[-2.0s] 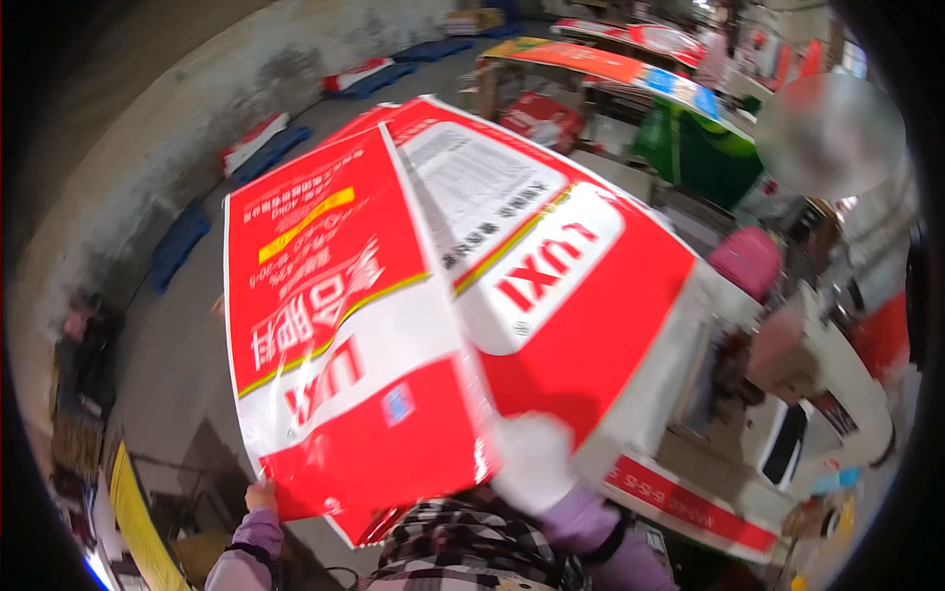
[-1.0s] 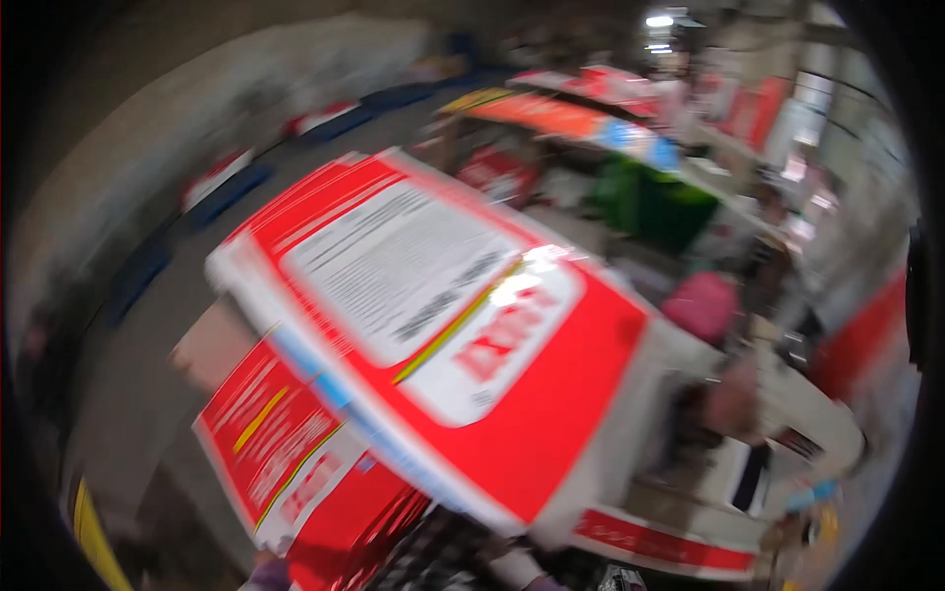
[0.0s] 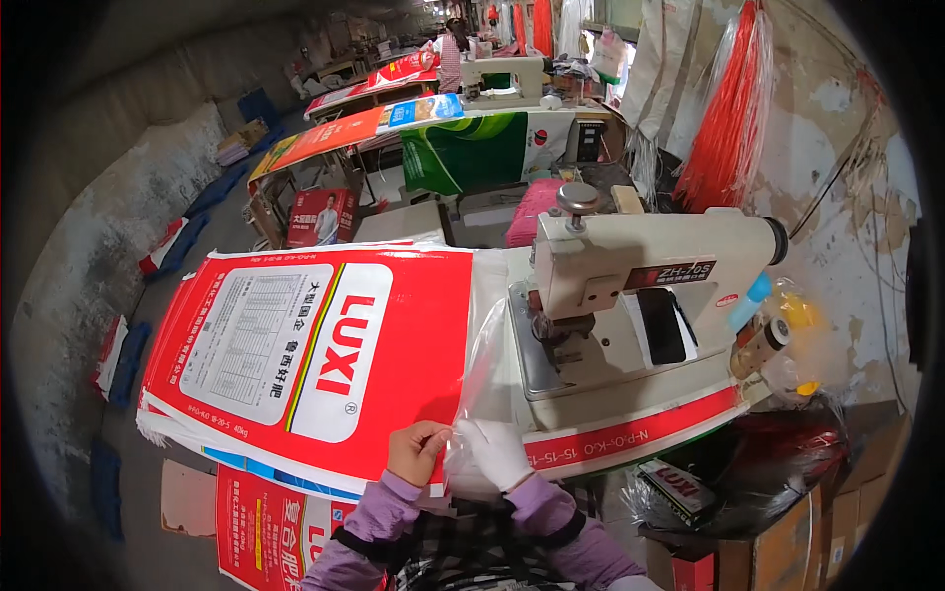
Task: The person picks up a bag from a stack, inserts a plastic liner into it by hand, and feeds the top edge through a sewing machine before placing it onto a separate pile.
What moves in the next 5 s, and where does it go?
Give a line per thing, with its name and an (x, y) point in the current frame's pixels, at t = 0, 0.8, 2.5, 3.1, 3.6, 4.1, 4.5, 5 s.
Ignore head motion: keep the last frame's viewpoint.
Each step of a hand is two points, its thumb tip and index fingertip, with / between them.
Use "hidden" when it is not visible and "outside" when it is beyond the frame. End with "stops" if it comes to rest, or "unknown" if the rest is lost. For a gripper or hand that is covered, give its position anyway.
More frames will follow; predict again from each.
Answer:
red and white LUXI bag with liner: (310, 355) (311, 355) (320, 401) (322, 418) (299, 413) (393, 402) (419, 408) (383, 339)
left hand: (448, 433)/(448, 432) (434, 453)/(430, 438) outside/(320, 577) (274, 572)/(274, 570) (193, 543)/(197, 528) (465, 294)/(478, 290) (501, 328)/(512, 328) (492, 368)/(496, 353)
right hand: (460, 426)/(466, 434) (438, 453)/(439, 448) (487, 421)/(495, 417) (517, 409)/(511, 396) (444, 435)/(433, 423) (562, 506)/(565, 492) (583, 529)/(576, 516) (546, 501)/(541, 480)

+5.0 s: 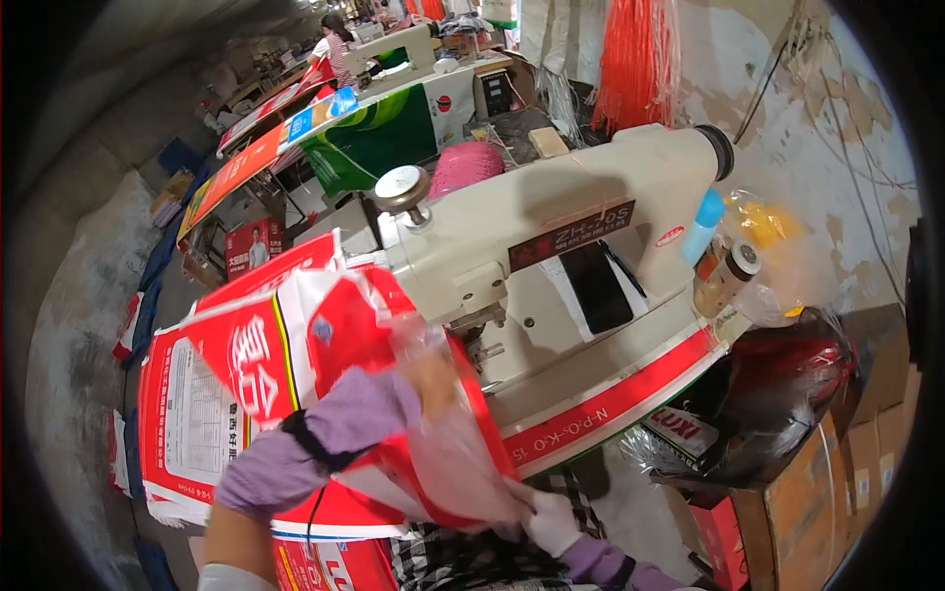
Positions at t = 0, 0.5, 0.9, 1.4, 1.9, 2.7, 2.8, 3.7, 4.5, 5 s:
red and white LUXI bag with liner: (337, 362) (327, 397) (333, 407) (333, 404) (305, 393) (343, 381) (346, 365) (328, 406) (292, 446) (300, 399)
left hand: (431, 372)/(432, 355) (403, 503)/(416, 508) (431, 504)/(450, 486) (446, 549)/(440, 539) (435, 469)/(424, 463) (408, 528)/(425, 505) (421, 528)/(470, 501) (277, 446)/(285, 398) (481, 464)/(479, 441) (245, 515)/(234, 484)
right hand: (517, 501)/(508, 480) (416, 458)/(420, 431) (462, 455)/(467, 419) (460, 486)/(479, 444) (454, 395)/(461, 372) (469, 410)/(469, 379) (472, 405)/(470, 378) (447, 539)/(439, 522) (485, 544)/(486, 539) (480, 515)/(476, 502)

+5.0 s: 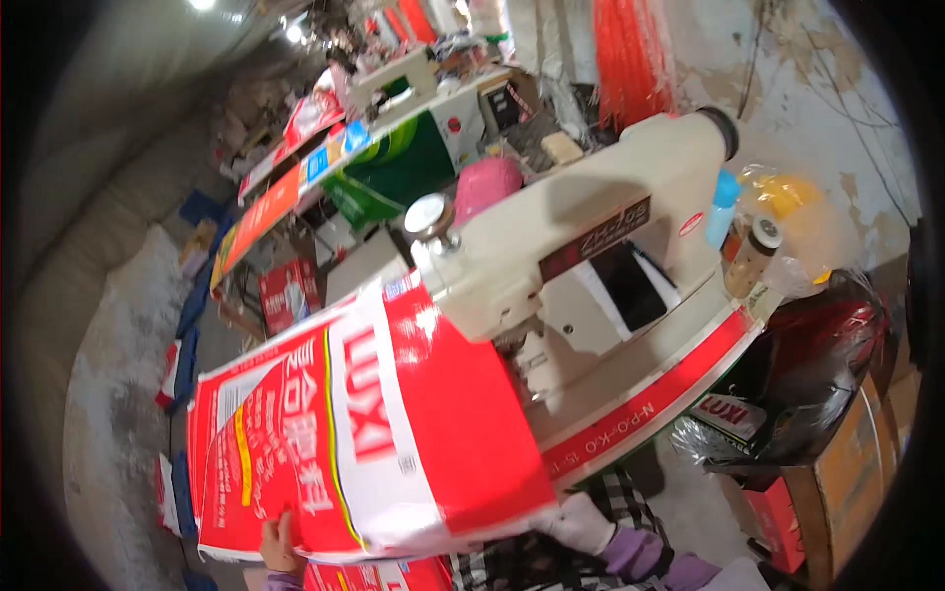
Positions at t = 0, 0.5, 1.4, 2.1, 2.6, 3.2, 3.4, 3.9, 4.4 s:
red and white LUXI bag with liner: (347, 428) (328, 438) outside outside outside stops
red and white LUXI bag with liner: (311, 471) (311, 471) (311, 471) (311, 471) (311, 471) (320, 443) (302, 451) (305, 438) (310, 430)
left hand: (297, 544)/(286, 515) (275, 560)/(301, 554) outside (477, 577)/(469, 567) outside (495, 453)/(495, 451) (447, 478)/(448, 473) (412, 494)/(419, 498) (404, 499)/(403, 500)
right hand: (532, 523)/(528, 511) (425, 569)/(420, 551) (462, 537)/(459, 533) (571, 526)/(563, 523) (567, 526)/(560, 523) (554, 447)/(553, 449) (458, 474)/(460, 469) (425, 518)/(441, 498) (425, 521)/(423, 519)

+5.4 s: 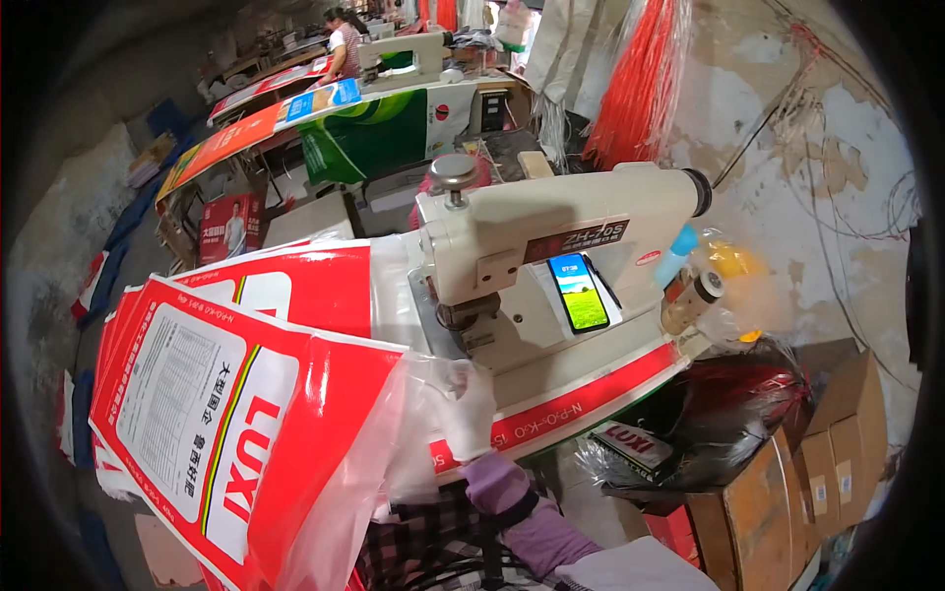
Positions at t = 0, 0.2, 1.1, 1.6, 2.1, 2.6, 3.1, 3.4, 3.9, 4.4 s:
red and white LUXI bag with liner: (236, 436) (240, 436) (266, 401) (365, 425) (324, 345) (294, 381) (314, 392) (339, 370) (346, 342) (317, 375)
left hand: outside outside (212, 262)/(227, 244) (422, 323)/(438, 322) (358, 393)/(361, 369) (410, 495)/(421, 489) (444, 539)/(443, 534) (437, 511)/(446, 504) (499, 458)/(526, 445) (449, 482)/(437, 473)
right hand: (429, 380)/(451, 362) (422, 386)/(423, 366) (447, 461)/(436, 440) (549, 519)/(543, 509) (474, 428)/(468, 407) (438, 436)/(419, 430) (468, 482)/(476, 441) (450, 497)/(473, 447) (445, 409)/(448, 405) (467, 483)/(464, 457)

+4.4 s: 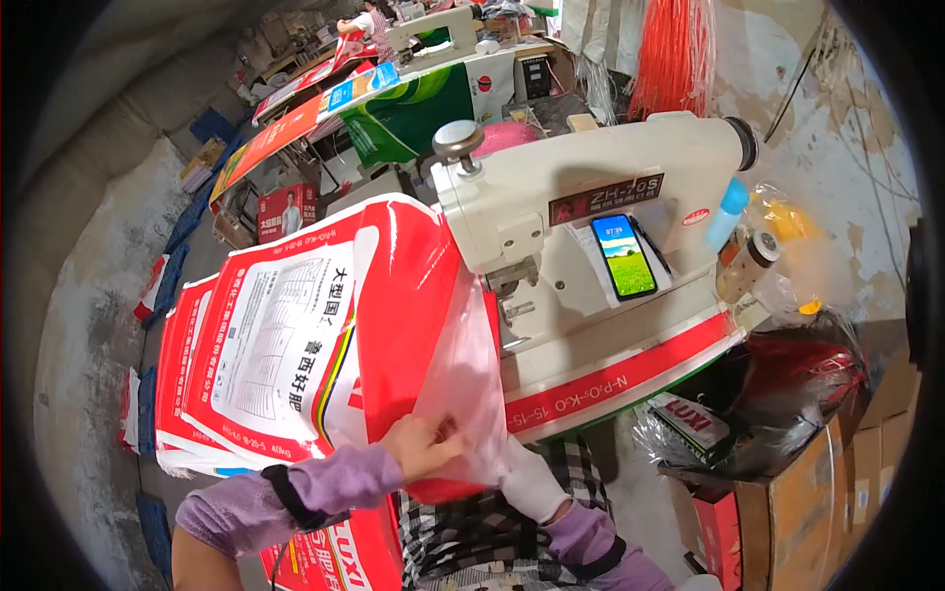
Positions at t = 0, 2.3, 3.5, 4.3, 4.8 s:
red and white LUXI bag with liner: (347, 352) (328, 340) (294, 326) (216, 418) (236, 574)
left hand: (472, 457)/(464, 447) (496, 456)/(527, 428) (253, 442)/(255, 420) (368, 559)/(375, 561) outside
right hand: (492, 458)/(493, 432) (461, 492)/(459, 486) (442, 463)/(453, 453) (436, 364)/(441, 339) (387, 511)/(377, 509)

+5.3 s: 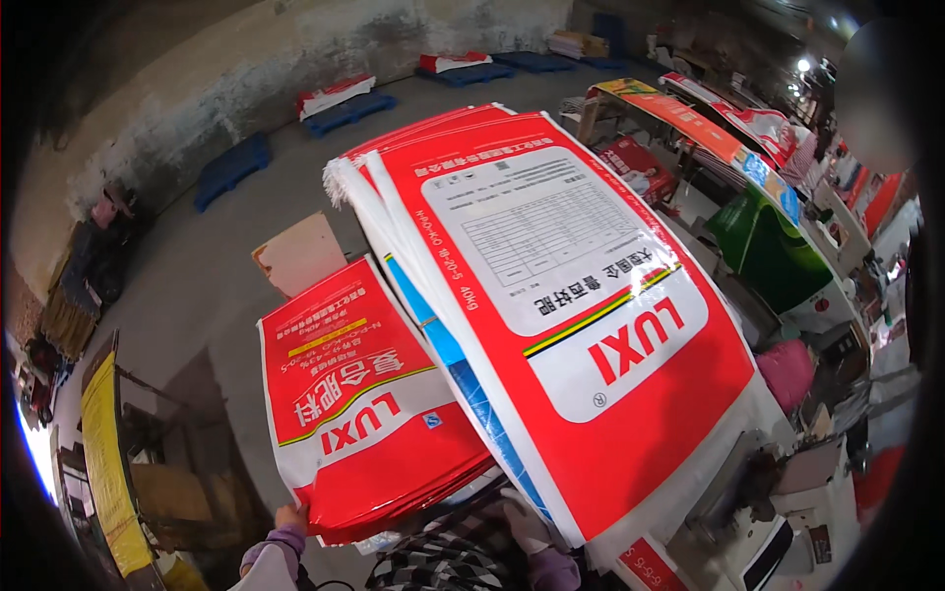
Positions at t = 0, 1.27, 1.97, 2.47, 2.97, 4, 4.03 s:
red and white LUXI bag with liner: (369, 402) outside stops
red and white LUXI bag with liner: (576, 310) (583, 292) (587, 286) (560, 315) (546, 326) stops
left hand: (308, 504)/(298, 510) (634, 455)/(633, 459) (589, 487)/(577, 483) (451, 522)/(443, 516) (410, 505)/(413, 504) (386, 490)/(391, 491) (387, 495)/(398, 496)
right hand: (504, 507)/(502, 494) (631, 525)/(634, 527) (586, 519)/(586, 511) (633, 483)/(638, 472) (467, 560)/(464, 552) (679, 490)/(678, 487) (682, 490)/(681, 486)

